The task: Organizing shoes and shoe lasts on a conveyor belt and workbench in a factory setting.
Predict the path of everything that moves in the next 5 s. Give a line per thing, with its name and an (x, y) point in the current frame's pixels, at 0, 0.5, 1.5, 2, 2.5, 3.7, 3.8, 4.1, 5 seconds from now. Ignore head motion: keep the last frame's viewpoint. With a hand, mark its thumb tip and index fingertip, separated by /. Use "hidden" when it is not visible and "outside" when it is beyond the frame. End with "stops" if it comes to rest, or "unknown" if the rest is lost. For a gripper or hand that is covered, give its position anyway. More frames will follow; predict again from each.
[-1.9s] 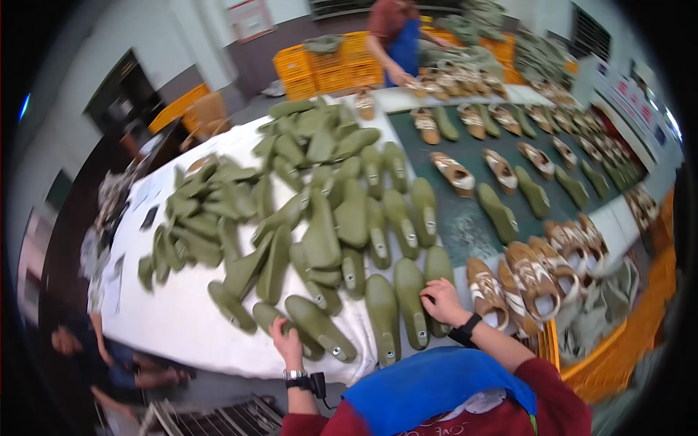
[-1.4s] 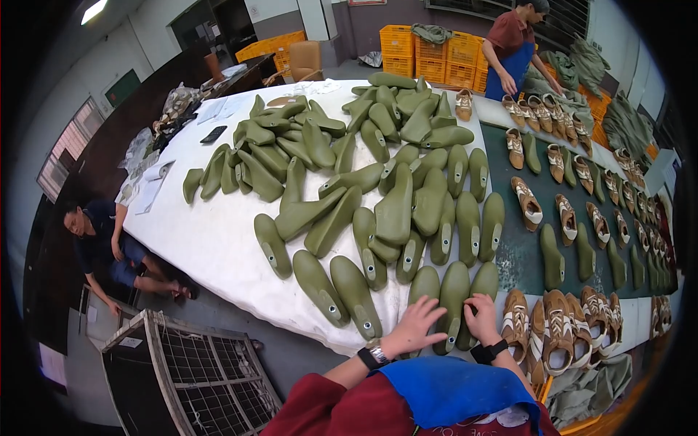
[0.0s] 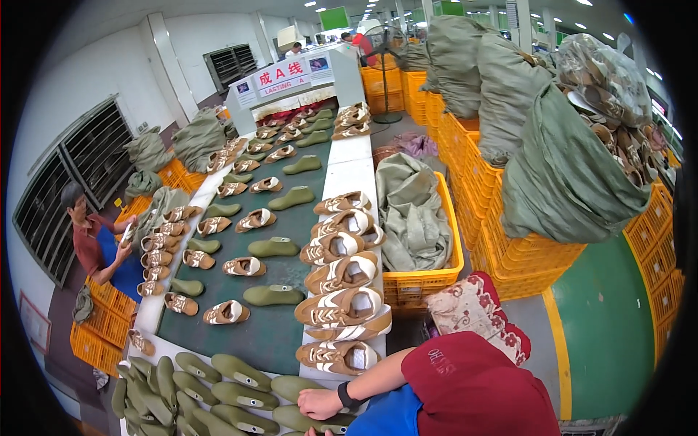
green shoe last: (294, 388) (294, 388) (294, 388) (307, 377) (263, 348) (261, 341) stops
brown and white sneaker upper: (339, 307) (339, 307) (339, 307) (339, 307) (339, 307) (339, 307) (339, 307) (339, 306) (323, 302)
left hand: (329, 427)/(311, 424) outside/(309, 434) (333, 430)/(314, 427) (335, 430)/(317, 429) (334, 426)/(317, 426) (328, 429)/(313, 429) (326, 429)/(313, 430) (322, 435)/(310, 434) outside
right hand: (310, 415)/(313, 414) (310, 415)/(312, 413) (320, 404)/(302, 397) (306, 367)/(304, 365) (283, 348)/(263, 334) (364, 375)/(361, 370) (370, 371)/(363, 367) (373, 310)/(369, 309) (347, 298)/(348, 299)

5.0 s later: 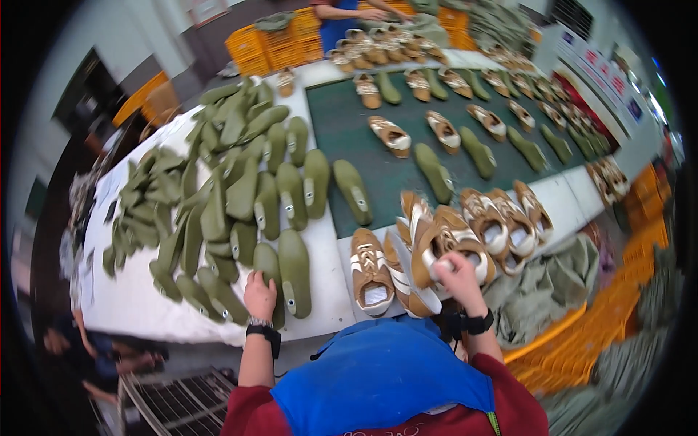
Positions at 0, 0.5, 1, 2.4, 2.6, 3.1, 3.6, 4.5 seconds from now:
brown and white sneaker upper: (423, 238) (403, 253) (401, 252) (400, 244) (405, 242) (366, 214) (335, 143) (325, 139)
right hand: (435, 266)/(435, 265) (406, 294)/(415, 288) (403, 291)/(414, 286) (391, 281)/(406, 271) (394, 281)/(407, 268) (375, 235)/(391, 222) (341, 156)/(346, 149) (310, 205)/(313, 177)

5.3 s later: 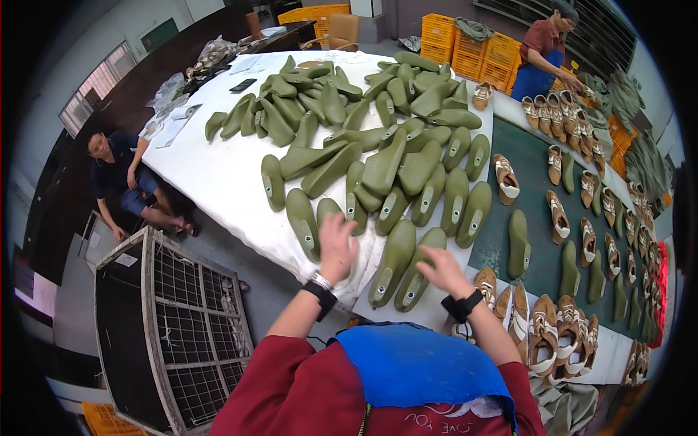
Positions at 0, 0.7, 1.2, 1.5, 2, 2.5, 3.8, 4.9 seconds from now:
green shoe last: (303, 223) (296, 228) (404, 128) (421, 115) stops
green shoe last: (273, 182) (273, 182) (273, 182) (273, 182) (269, 179) (275, 199) (305, 227) (305, 227)
left hand: (353, 241)/(353, 223) (291, 238)/(293, 230) (392, 119)/(397, 121) (389, 110)/(390, 107) (272, 188)/(258, 177) (273, 213)/(263, 198) (407, 275)/(407, 266) (395, 272)/(397, 266)
right hand: (418, 266)/(422, 248) (396, 281)/(399, 272) (397, 285)/(399, 277) (395, 285)/(397, 278) (401, 283)/(402, 277) (405, 285)/(405, 279) (412, 288)/(413, 273) (403, 296)/(411, 263)

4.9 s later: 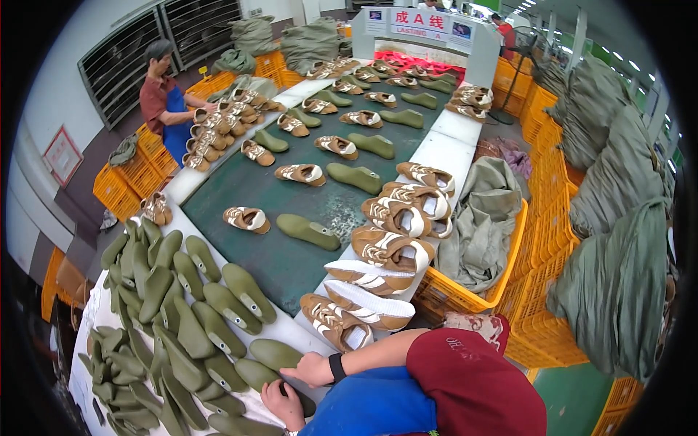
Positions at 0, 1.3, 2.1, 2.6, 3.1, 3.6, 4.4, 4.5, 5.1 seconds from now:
green shoe last: (281, 358) (297, 312) (269, 266) (275, 271) stops
brown and white sneaker upper: (335, 323) (335, 323) (335, 323) (335, 323) (338, 324) (302, 367) (314, 352) (313, 353) (282, 381)
left hand: (285, 387)/(280, 383) (288, 386)/(284, 382) (290, 388)/(285, 383) (287, 386)/(284, 382) (292, 388)/(287, 384) (245, 385)/(243, 370) (278, 374)/(277, 368) (279, 375)/(277, 368) (233, 389)/(239, 376)
right hand: (311, 383)/(280, 369) (302, 296)/(302, 295) (289, 283)/(282, 284) (276, 287)/(264, 282) (368, 359)/(362, 352) (326, 324)/(320, 345) (334, 307)/(328, 321) (332, 305)/(328, 322) (299, 354)/(308, 362)

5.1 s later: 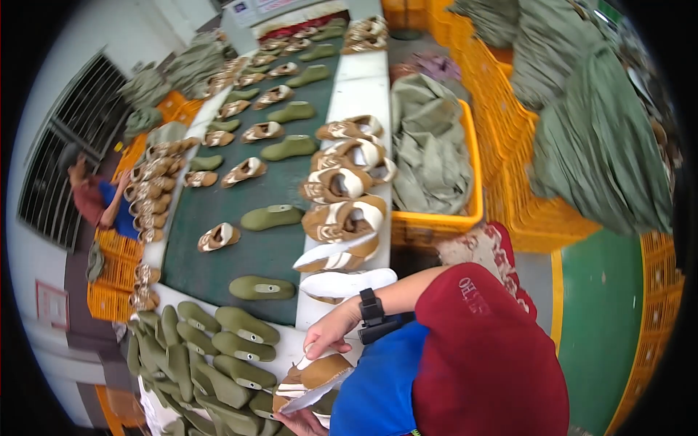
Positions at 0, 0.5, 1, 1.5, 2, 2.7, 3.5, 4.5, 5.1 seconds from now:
green shoe last: (268, 405) (268, 405) (268, 405) (268, 405) (268, 405) (268, 405) (328, 387) (316, 331) (316, 331)
green shoe last: outside outside outside outside outside outside outside (342, 393) (318, 358)
green shoe last: outside outside outside outside outside outside outside (350, 421) (314, 380)
brown and white sneaker upper: (312, 384) (309, 378) (336, 300) (217, 242) (226, 270) (224, 253) stops
right hand: (307, 358)/(321, 360) (318, 345)/(323, 352) (331, 316)/(322, 304) (214, 261)/(213, 250) (236, 272)/(218, 266) (291, 373)/(285, 371) (352, 382)/(328, 377) (353, 396)/(335, 397) (334, 347)/(312, 334)

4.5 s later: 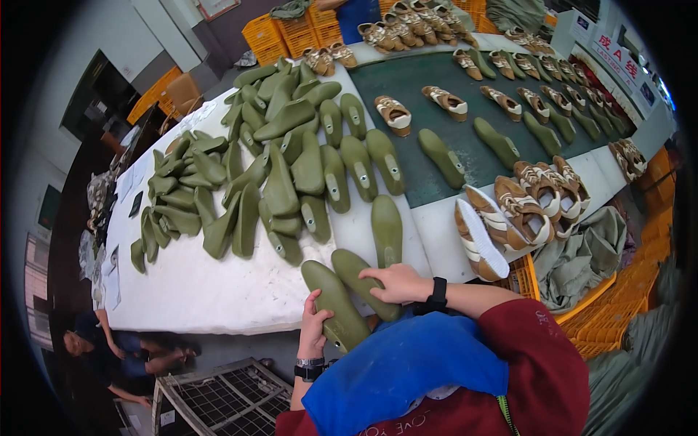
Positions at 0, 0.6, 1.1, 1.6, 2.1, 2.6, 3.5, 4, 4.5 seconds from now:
green shoe last: (364, 283) (382, 243) stops
green shoe last: (334, 305) (354, 252) stops
green shoe last: (385, 161) (385, 161) (385, 161) (410, 155) (398, 155) stops
left hand: (331, 313)/(322, 291) (362, 265)/(348, 247) (369, 271)/(346, 251) (341, 342)/(328, 335) (349, 341)/(337, 333) (356, 347)/(344, 339) unknown
right hand: (375, 294)/(362, 278) (408, 251)/(409, 226) (403, 253)/(404, 226) (419, 178)/(426, 158) (409, 180)/(410, 151) (399, 182)/(407, 164) (404, 181)/(408, 167) (405, 180)/(409, 163) (404, 175)/(407, 164)

